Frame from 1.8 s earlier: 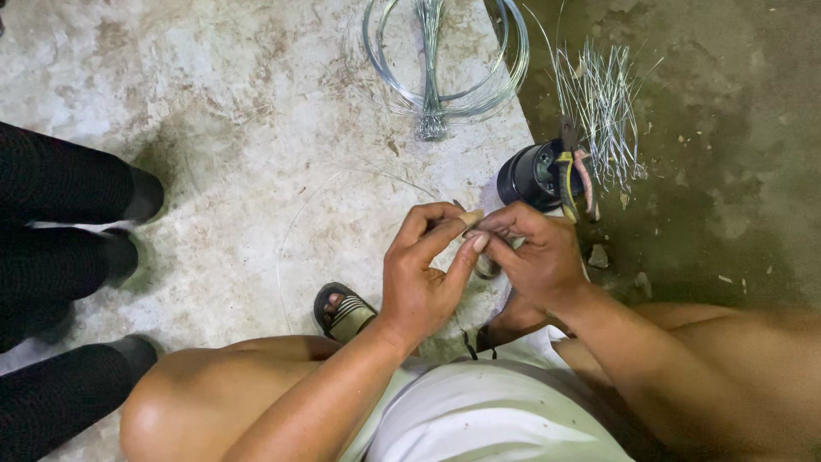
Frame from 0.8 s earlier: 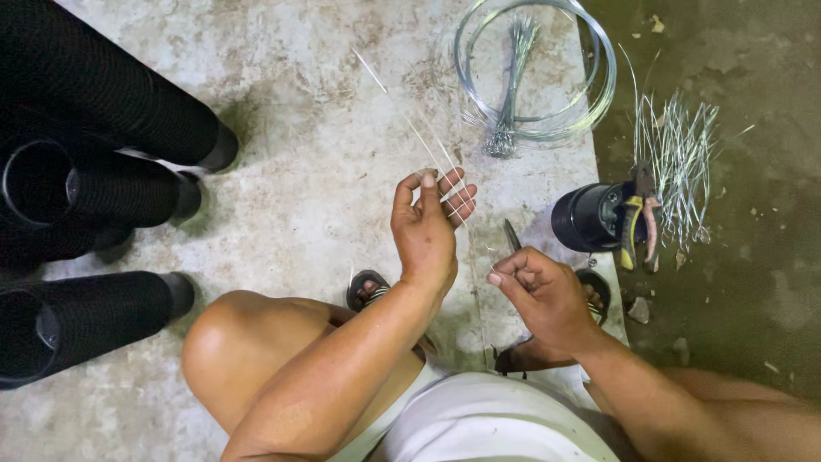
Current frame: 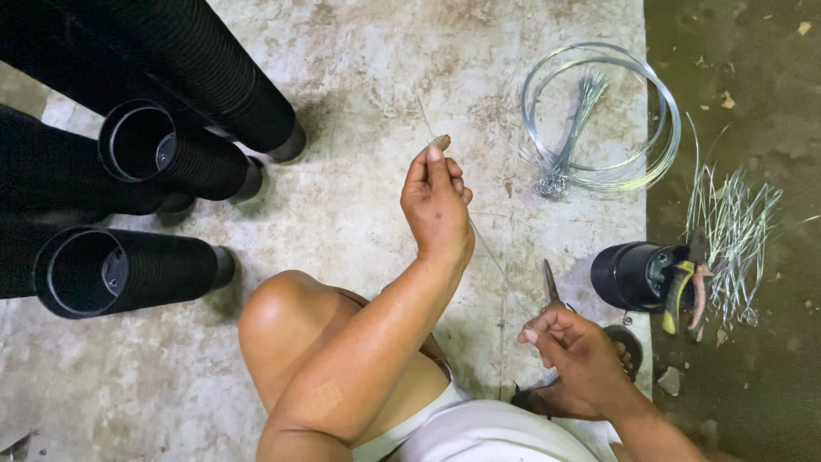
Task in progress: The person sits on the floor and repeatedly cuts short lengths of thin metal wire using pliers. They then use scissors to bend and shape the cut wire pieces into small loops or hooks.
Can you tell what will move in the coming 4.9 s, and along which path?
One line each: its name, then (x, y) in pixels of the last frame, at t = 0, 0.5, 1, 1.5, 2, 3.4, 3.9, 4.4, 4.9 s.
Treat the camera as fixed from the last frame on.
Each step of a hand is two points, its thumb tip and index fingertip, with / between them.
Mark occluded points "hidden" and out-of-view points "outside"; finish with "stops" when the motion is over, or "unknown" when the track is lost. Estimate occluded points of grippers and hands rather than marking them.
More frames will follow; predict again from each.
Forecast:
thin twisted wire strands: (472, 226) (471, 225) (471, 224) (473, 226) (472, 227) (454, 227) (463, 227) (533, 232) (531, 303)
left hand: (435, 151)/(449, 140) (432, 147)/(445, 132) (429, 144)/(441, 129) (431, 145)/(442, 129) (430, 143)/(443, 128) (400, 137)/(413, 127) (403, 139)/(417, 131) (462, 191)/(441, 181) (551, 326)/(571, 314)
right hand: (530, 339)/(527, 334) (540, 341)/(540, 342) (539, 347)/(542, 349) (542, 349)/(543, 350) (541, 352)/(543, 355) (532, 332)/(525, 326) (542, 322)/(542, 317) (579, 302)/(580, 295) (579, 336)/(580, 330)

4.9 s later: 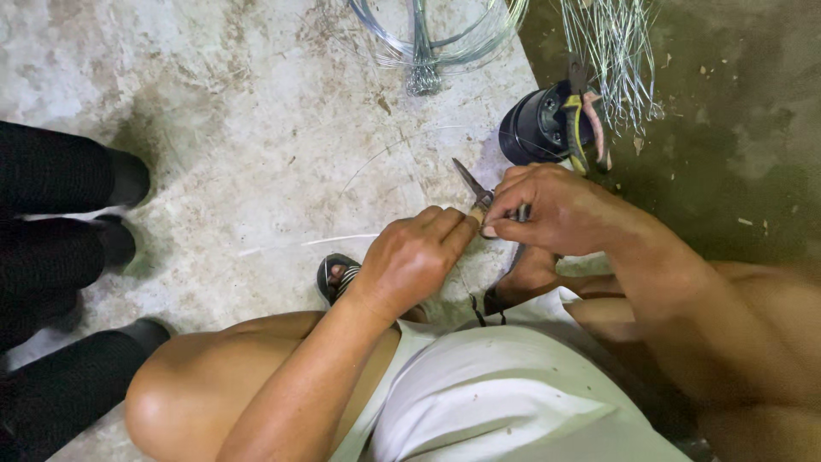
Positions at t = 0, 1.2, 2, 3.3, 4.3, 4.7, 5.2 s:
thin twisted wire strands: (430, 231) (480, 223) (446, 204) (464, 219) (464, 223) (466, 250) (458, 231)
left hand: (456, 247)/(470, 223) (475, 232)/(477, 219) (452, 203)/(450, 197) (454, 229)/(456, 219) (457, 233)/(458, 220) (470, 259)/(476, 247) (454, 235)/(458, 222)
right hand: (493, 236)/(493, 227) (507, 214)/(504, 219) (467, 232)/(465, 204) (484, 257)/(475, 245) (495, 256)/(481, 250) (496, 245)/(490, 238) (481, 254)/(468, 249)

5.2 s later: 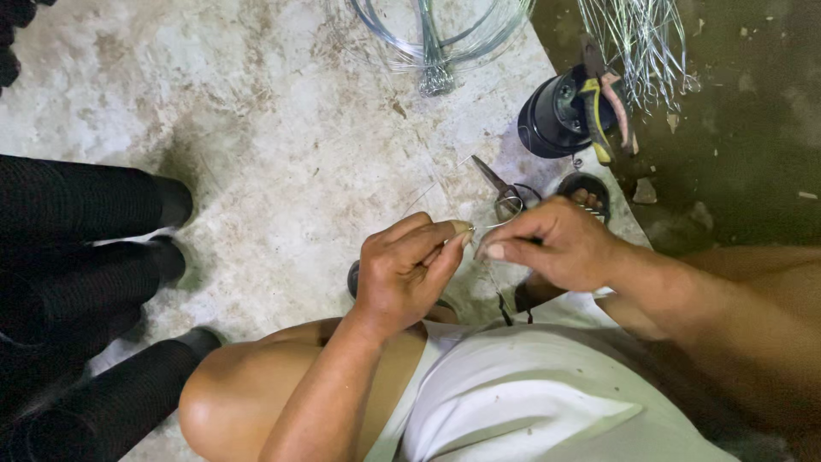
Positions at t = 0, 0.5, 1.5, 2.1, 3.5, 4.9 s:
thin twisted wire strands: (470, 232) (477, 251) (481, 249) (478, 239) (475, 223) (461, 216)
left hand: (461, 238)/(464, 225) (477, 265)/(484, 252) (477, 263)/(482, 251) (468, 247)/(471, 239) (462, 232)/(463, 224) (458, 192)/(458, 194)
right hand: (497, 253)/(485, 248) (503, 239)/(497, 233) (508, 244)/(500, 241) (494, 255)/(486, 257) (500, 252)/(487, 255) (487, 241)/(474, 247)

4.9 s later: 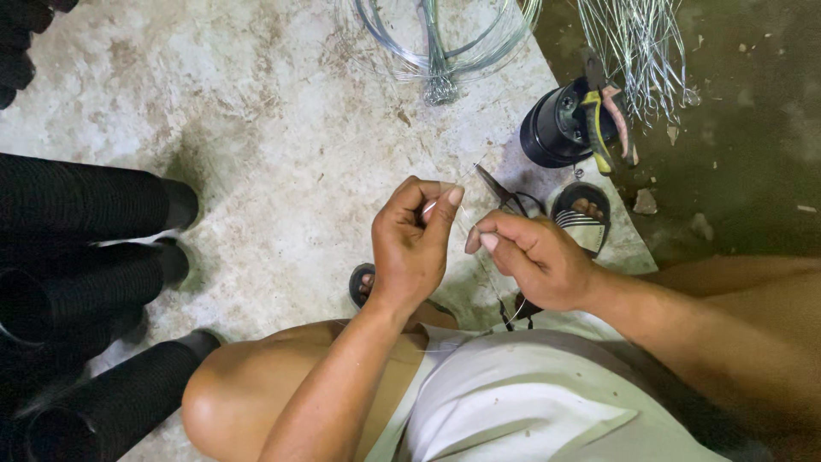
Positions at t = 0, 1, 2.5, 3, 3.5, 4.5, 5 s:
thin twisted wire strands: (459, 218) (499, 212) (416, 180) (396, 153) (400, 157) (438, 188) (403, 176)
pliers with yellow and pink handles: (599, 104) (599, 104) (599, 104) (593, 92) (610, 91) (482, 160) (499, 196)
left hand: (458, 194)/(457, 196) (472, 234)/(481, 212) (449, 211)/(452, 209) (430, 208)/(437, 204) (417, 209)/(423, 203) (468, 225)/(471, 227) (428, 213)/(428, 208)
right hand: (484, 243)/(472, 249) (572, 167)/(587, 188) (467, 247)/(463, 221) (566, 152)/(611, 94) (603, 127)/(632, 108) (467, 205)/(459, 173) (523, 209)/(515, 190)

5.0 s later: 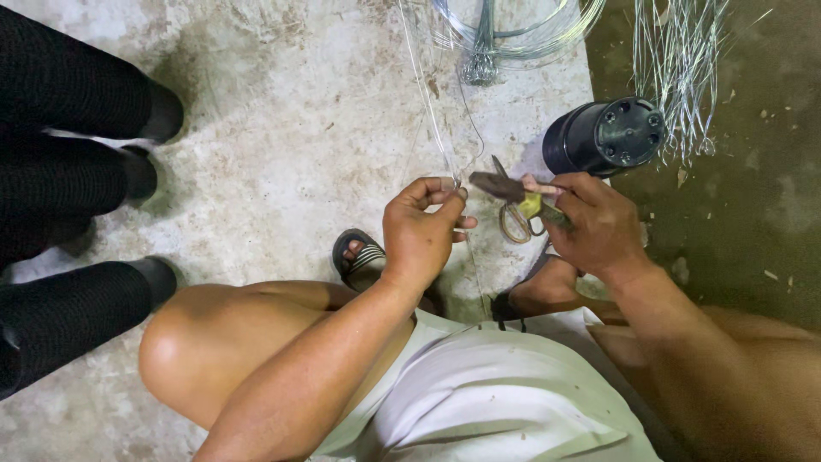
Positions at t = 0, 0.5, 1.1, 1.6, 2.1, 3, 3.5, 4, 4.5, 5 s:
thin twisted wire strands: (444, 151) (455, 166) (465, 164) (464, 161) (441, 152) (470, 136) (472, 139) stops
pliers with yellow and pink handles: (529, 198) (515, 193) (508, 197) (507, 196) (500, 206) (511, 203) (514, 207) stops
left hand: (460, 196)/(459, 191) (465, 204)/(465, 191) (473, 211)/(472, 209) (468, 204)/(470, 201) (448, 182)/(445, 170) (448, 165)/(445, 155) (454, 170)/(451, 163) (453, 174)/(452, 166) (457, 176)/(456, 173) (457, 177)/(459, 181)
right hand: (548, 217)/(547, 196) (533, 219)/(527, 187) (535, 220)/(536, 202) (520, 221)/(510, 192) (508, 240)/(500, 232) (509, 235)/(498, 208) (511, 239)/(497, 223) (514, 239)/(503, 224) (514, 239)/(505, 223) (513, 243)/(505, 230)

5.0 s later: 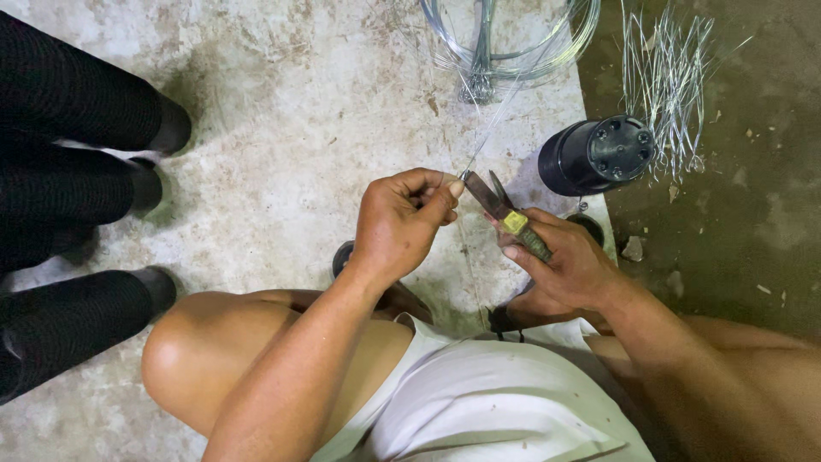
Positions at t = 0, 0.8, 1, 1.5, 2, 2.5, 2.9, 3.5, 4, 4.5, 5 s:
thin twisted wire strands: (473, 155) (474, 156) (472, 156) (472, 160) (478, 160) (488, 166) (491, 168) (489, 158) (478, 155) stops
left hand: (456, 187)/(458, 192) (456, 188)/(456, 196) (455, 187)/(455, 194) (457, 190)/(457, 198) (457, 194)/(459, 203) (460, 196)/(463, 207) (459, 197)/(466, 208) (467, 192)/(470, 189) (461, 186)/(456, 176) (460, 188)/(454, 180) (460, 190)/(464, 193)

